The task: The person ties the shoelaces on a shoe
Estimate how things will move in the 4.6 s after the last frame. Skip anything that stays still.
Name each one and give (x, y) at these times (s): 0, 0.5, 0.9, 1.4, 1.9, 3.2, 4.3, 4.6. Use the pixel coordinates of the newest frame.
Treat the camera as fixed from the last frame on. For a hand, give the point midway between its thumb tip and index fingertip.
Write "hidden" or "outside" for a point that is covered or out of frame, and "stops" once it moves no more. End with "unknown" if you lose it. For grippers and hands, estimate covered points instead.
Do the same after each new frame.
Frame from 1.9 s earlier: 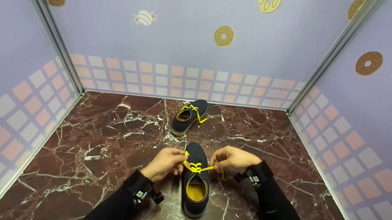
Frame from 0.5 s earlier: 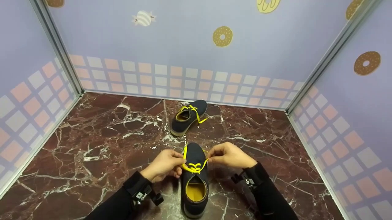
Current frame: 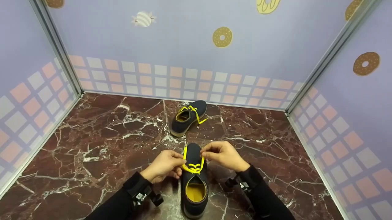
yellow shoelace: (194, 169) (194, 169) (194, 169) (193, 168) (191, 168) (189, 164) stops
left hand: (184, 157) (184, 157) (184, 157) (184, 157) (184, 157) (181, 160) (176, 164) (174, 175)
right hand: (199, 151) (199, 148) (193, 147) (198, 147) (193, 164) (190, 169) stops

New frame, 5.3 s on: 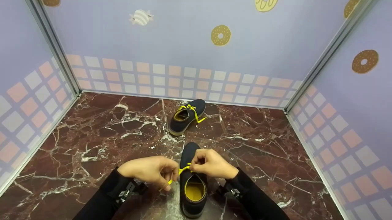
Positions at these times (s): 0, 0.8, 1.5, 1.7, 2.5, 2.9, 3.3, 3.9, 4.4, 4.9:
left hand: (170, 183) (173, 186) (178, 182) (180, 180) (183, 177) (182, 178) (183, 179) (182, 179) (188, 178) (190, 178)

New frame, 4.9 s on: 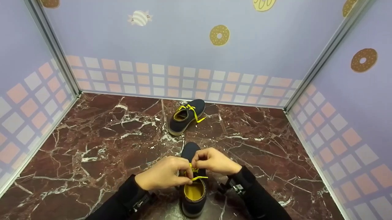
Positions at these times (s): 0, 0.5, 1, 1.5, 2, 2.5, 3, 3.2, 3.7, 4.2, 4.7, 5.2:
left hand: (190, 178) (190, 178) (188, 172) (184, 164) (186, 166) (187, 167) (187, 168) stops
right hand: (191, 164) (191, 164) (191, 164) (191, 164) (191, 164) (192, 164) (194, 163) (196, 166) (197, 176) (194, 181) (196, 183) (198, 182)

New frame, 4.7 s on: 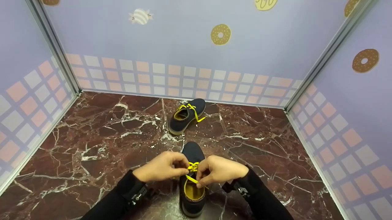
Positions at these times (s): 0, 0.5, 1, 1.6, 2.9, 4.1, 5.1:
right hand: (196, 182) (199, 182) (205, 179) (212, 176) (201, 173) (200, 167) (198, 162)

